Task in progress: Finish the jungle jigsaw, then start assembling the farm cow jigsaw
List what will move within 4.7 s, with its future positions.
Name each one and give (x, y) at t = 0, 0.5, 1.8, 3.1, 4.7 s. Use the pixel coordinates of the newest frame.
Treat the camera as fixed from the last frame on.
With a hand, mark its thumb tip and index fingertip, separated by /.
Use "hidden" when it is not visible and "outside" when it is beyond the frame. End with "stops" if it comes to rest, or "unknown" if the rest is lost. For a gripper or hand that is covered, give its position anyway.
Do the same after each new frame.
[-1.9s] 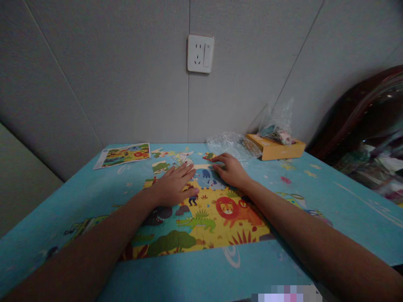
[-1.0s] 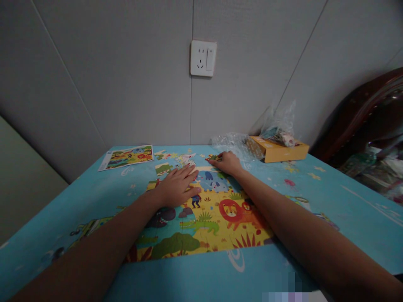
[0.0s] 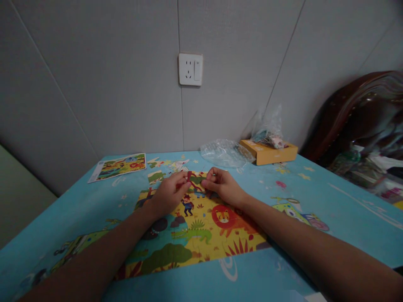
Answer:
green and yellow jigsaw piece with brown branches: (197, 181) (212, 181) (223, 175) (213, 183) (229, 164)
corner jigsaw piece with green treetop: (156, 177) (156, 177) (158, 176) (166, 180) hidden
left hand: (189, 182)/(192, 178) (195, 194)/(196, 193) (163, 174)/(155, 174) (167, 172)/(171, 171) (156, 170)/(157, 163)
right hand: (199, 182)/(208, 180) (210, 169)/(212, 170) (223, 166)/(223, 165) (215, 177)/(213, 176) (232, 158)/(228, 159)

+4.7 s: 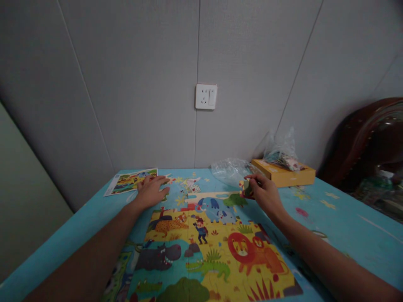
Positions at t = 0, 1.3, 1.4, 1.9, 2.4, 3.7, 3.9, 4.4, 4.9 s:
green and yellow jigsaw piece with brown branches: (246, 187) (224, 241) (224, 241) (224, 241) (224, 241) (220, 232) (220, 231) (224, 226) (242, 213)
corner jigsaw piece with green treetop: hidden (161, 197) (161, 197) (161, 197) (161, 197) (187, 201) (202, 214) (191, 220) (190, 226)
cream jigsaw piece with blue cloud and foliage: (167, 180) (249, 207) (247, 208) (243, 208) (215, 215) (205, 259) stops
left hand: (168, 187)/(169, 179) (218, 251)/(229, 221) (216, 250)/(226, 225) (217, 250)/(225, 225) (204, 205)/(207, 196) (184, 196)/(185, 191) (198, 207)/(199, 202) (190, 208)/(192, 212) (190, 213)/(186, 222)
right hand: (247, 180)/(242, 180) (239, 197)/(242, 199) (241, 201)/(245, 201) (237, 196)/(243, 201) (218, 209)/(217, 203) (210, 234)/(205, 224) (214, 218)/(213, 214) (220, 249)/(218, 218) (247, 226)/(235, 206)

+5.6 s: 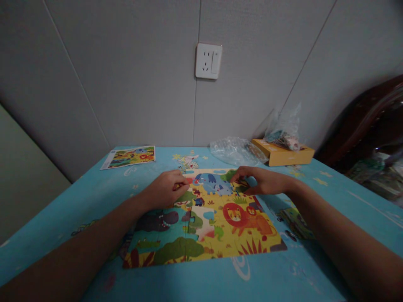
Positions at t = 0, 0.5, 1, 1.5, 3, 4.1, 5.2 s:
corner jigsaw piece with green treetop: (186, 196) (186, 197) (186, 197) (186, 197) (173, 172) (163, 176) (162, 175)
left hand: (188, 186)/(185, 193) (187, 187)/(188, 192) (187, 187)/(188, 192) (187, 187)/(189, 191) (173, 167)/(176, 163) (163, 171)/(166, 169) (169, 176)/(169, 170)
right hand: (247, 195)/(233, 184) (245, 193)/(236, 185) (243, 192)/(236, 186) (241, 178)/(247, 181) (217, 195)/(222, 200) stops

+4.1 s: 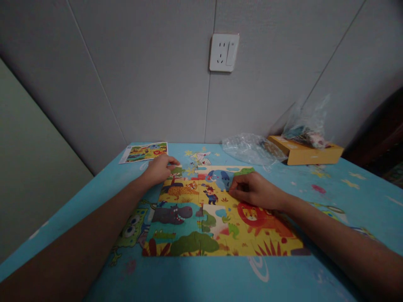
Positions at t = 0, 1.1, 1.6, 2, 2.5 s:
left hand: (176, 167)/(179, 165) (182, 172)/(181, 166) (173, 170)/(181, 167) (167, 167)/(179, 169) (212, 237)/(219, 204)

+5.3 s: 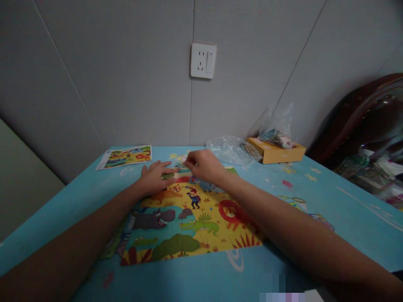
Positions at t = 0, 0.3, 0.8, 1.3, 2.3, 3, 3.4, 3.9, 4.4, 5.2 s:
empty clear plastic bag: (230, 150) (232, 148) (216, 141) (180, 156) (177, 168) (177, 158) (139, 143) (137, 154) (129, 156) (129, 156)
left hand: (176, 179)/(177, 171) (175, 178)/(177, 171) (180, 184)/(182, 172) (173, 161)/(169, 159) (167, 155)/(171, 162) (166, 163)/(164, 161) (126, 149)/(124, 151) (129, 151)/(118, 133) (187, 193)/(185, 173) (170, 175)/(168, 169)
right hand: (192, 166)/(191, 167) (219, 157)/(226, 153) (214, 152)/(214, 147) (192, 166)/(182, 162) (196, 158)/(197, 149) (197, 156)/(197, 156) (197, 153)/(195, 159) (192, 164)/(191, 168) (190, 172)/(186, 168) (215, 173)/(215, 166)

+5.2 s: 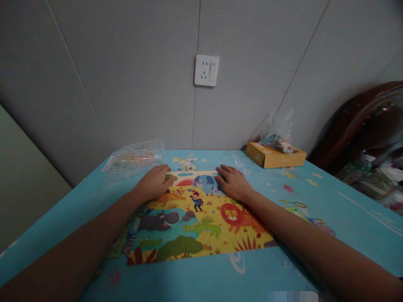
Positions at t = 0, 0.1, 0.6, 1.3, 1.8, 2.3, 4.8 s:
left hand: (173, 178)/(171, 172) (172, 177)/(170, 173) (175, 177)/(169, 172) (199, 201)/(196, 178) (196, 215)/(193, 179) (197, 219)/(196, 185) (195, 200)/(194, 179)
right hand: (217, 176)/(216, 169) (220, 174)/(219, 170) (219, 171)/(222, 169) (198, 195)/(195, 175) (200, 214)/(194, 181) (198, 205)/(196, 185) (276, 152)/(285, 147)

